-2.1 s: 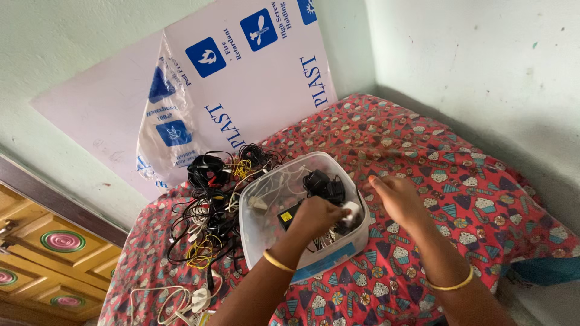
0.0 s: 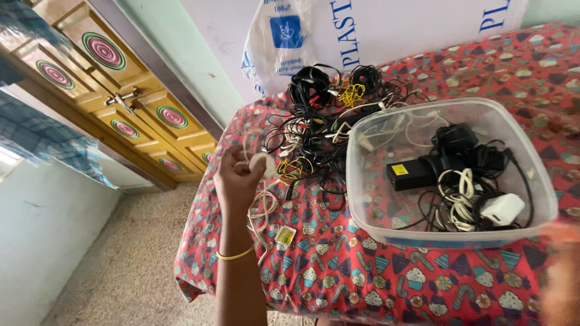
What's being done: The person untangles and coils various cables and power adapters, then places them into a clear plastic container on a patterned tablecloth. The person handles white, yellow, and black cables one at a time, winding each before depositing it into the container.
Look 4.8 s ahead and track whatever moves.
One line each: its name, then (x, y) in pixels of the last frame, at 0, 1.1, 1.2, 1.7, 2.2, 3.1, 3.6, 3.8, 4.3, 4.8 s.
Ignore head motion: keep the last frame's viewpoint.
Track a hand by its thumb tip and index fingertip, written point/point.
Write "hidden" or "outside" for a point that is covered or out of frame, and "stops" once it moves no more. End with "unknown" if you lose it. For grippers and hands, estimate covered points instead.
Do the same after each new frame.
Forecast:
white rounded plug adapter with long white cord: (261, 165) (407, 184) (422, 183) (422, 194) (455, 208) (409, 257) (406, 274) (409, 266) (411, 250) (390, 256)
left hand: (264, 161)/(250, 148) (374, 220)/(376, 211) (376, 214)/(381, 226) (388, 229)/(390, 239) (389, 233)/(390, 239) (368, 226)/(383, 230) (392, 220)/(394, 225) (401, 226)/(403, 225) (435, 300)/(410, 223) (374, 272)/(407, 239)
right hand: (540, 254)/(545, 243) (420, 191)/(388, 162) (439, 194)/(395, 172) (443, 204)/(401, 171) (479, 195)/(445, 185) (408, 237)/(400, 248) (406, 256)/(394, 234) (423, 235)/(399, 256) (430, 225)/(406, 224) (405, 258)/(383, 262)

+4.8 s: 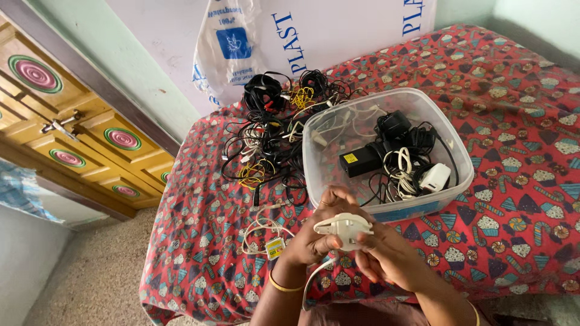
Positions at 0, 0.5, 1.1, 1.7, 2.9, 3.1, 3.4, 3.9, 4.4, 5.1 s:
white rounded plug adapter with long white cord: (347, 230) (369, 211) (348, 243) (339, 248) (377, 229) (382, 233) (377, 246) (378, 247) (374, 275) (345, 244)
left hand: (334, 245)/(361, 215) (345, 249)/(336, 232) (350, 208)/(352, 204) (361, 239)/(362, 226) (346, 223)/(332, 214) (346, 232)/(327, 188) (348, 240)/(354, 227) (354, 246)/(353, 231) (339, 249)/(349, 244) (327, 227)/(321, 239)
right hand: (364, 234)/(348, 243) (373, 213)/(363, 213) (353, 247)/(344, 247) (344, 256)/(340, 259) (391, 234)/(376, 226) (395, 238)/(380, 234) (385, 253)/(374, 249) (382, 246)/(371, 233) (373, 282)/(359, 254) (359, 264)/(355, 224)

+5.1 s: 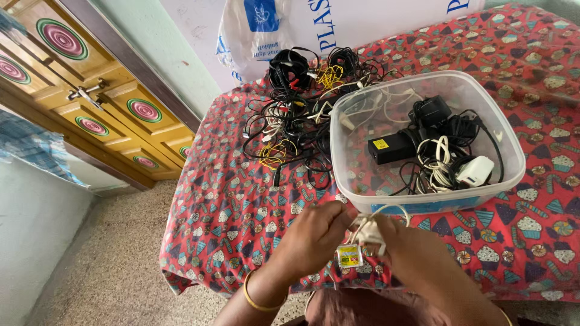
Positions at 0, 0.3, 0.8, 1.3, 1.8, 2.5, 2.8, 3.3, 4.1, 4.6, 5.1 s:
white rounded plug adapter with long white cord: (369, 233) (378, 214) (385, 203) (391, 237) (372, 173) (394, 109) (398, 112) (388, 147) (407, 95) (416, 140) (404, 127)
left hand: (353, 214)/(345, 226) (360, 243)/(357, 257) (368, 253)/(369, 264) (371, 254)/(381, 246) (364, 128)/(354, 135) (396, 134)/(391, 148) (401, 151)/(396, 172) (368, 135)/(379, 133) (408, 162)/(409, 165) (373, 148)/(372, 154) (380, 144)/(378, 153)
right hand: (380, 254)/(379, 213) (384, 228)/(392, 194) (389, 214)/(396, 188) (402, 224)/(381, 216) (377, 183)/(372, 157) (401, 107)/(403, 92) (409, 103)/(396, 103) (392, 147)/(379, 137) (421, 90)/(418, 87) (451, 124)/(417, 131) (418, 130)/(419, 120)

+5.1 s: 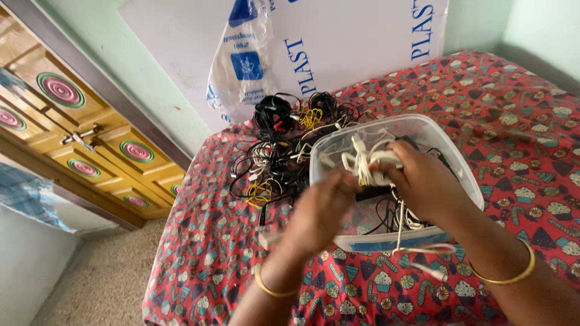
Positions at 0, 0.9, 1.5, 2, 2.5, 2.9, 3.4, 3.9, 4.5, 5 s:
white rounded plug adapter with long white cord: (373, 168) (365, 203) (368, 168) (378, 169) (372, 169) (368, 155) (309, 136) (342, 194) (331, 242) (320, 233)
left hand: (351, 184)/(351, 192) (344, 170)/(348, 176) (363, 194)/(360, 178) (373, 206)/(372, 193) (387, 198)/(378, 124) (381, 183)/(377, 139) (330, 155)/(308, 117) (353, 213)/(345, 177) (323, 270)/(331, 225) (316, 264)/(314, 210)
right hand: (387, 169)/(388, 159) (371, 201)/(361, 189) (373, 165)/(381, 154) (390, 163)/(383, 159) (384, 164)/(372, 155) (416, 152)/(399, 130) (384, 199)/(365, 229) (395, 210)/(384, 201) (325, 207)/(321, 207) (346, 226)/(340, 228)

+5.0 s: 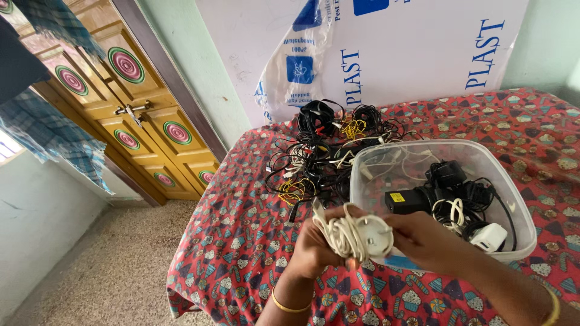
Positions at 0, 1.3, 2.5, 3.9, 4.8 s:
white rounded plug adapter with long white cord: (359, 236) (348, 230) (380, 247) (395, 259) (412, 298)
left hand: (356, 265)/(359, 213) (356, 260)/(349, 208) (386, 277)/(374, 222) (404, 290)/(397, 239) outside/(404, 271)
right hand: (384, 235)/(376, 237) (382, 288)/(404, 292) (388, 213)/(379, 210) outside (398, 250)/(404, 276)

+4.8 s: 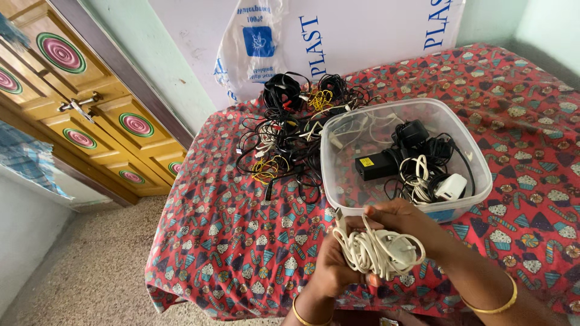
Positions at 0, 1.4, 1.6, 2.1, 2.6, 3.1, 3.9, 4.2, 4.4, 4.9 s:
white rounded plug adapter with long white cord: (382, 252) (353, 210) (361, 130) (389, 123) (386, 142) stops
thin yellow cable: (269, 168) (269, 168) (269, 168) (269, 168) (269, 168) (269, 168) (269, 168) (269, 168) (273, 168) (242, 172)
left hand: (377, 280)/(374, 228) (346, 212)/(337, 184) (354, 145)/(344, 125) (378, 132)/(373, 129) (374, 145)/(374, 142) (374, 146)/(380, 134) (309, 162)/(301, 142) (258, 150)/(249, 148) (269, 173)/(259, 164) (228, 173)/(215, 158)
right hand: (368, 211)/(376, 234) (384, 217)/(369, 247) (374, 216)/(381, 260) (470, 211)/(463, 233) (458, 199)/(473, 205) (462, 195)/(476, 200) (474, 250)/(481, 253) (404, 270)/(411, 268) (361, 276)/(365, 269) (355, 272)/(354, 265)

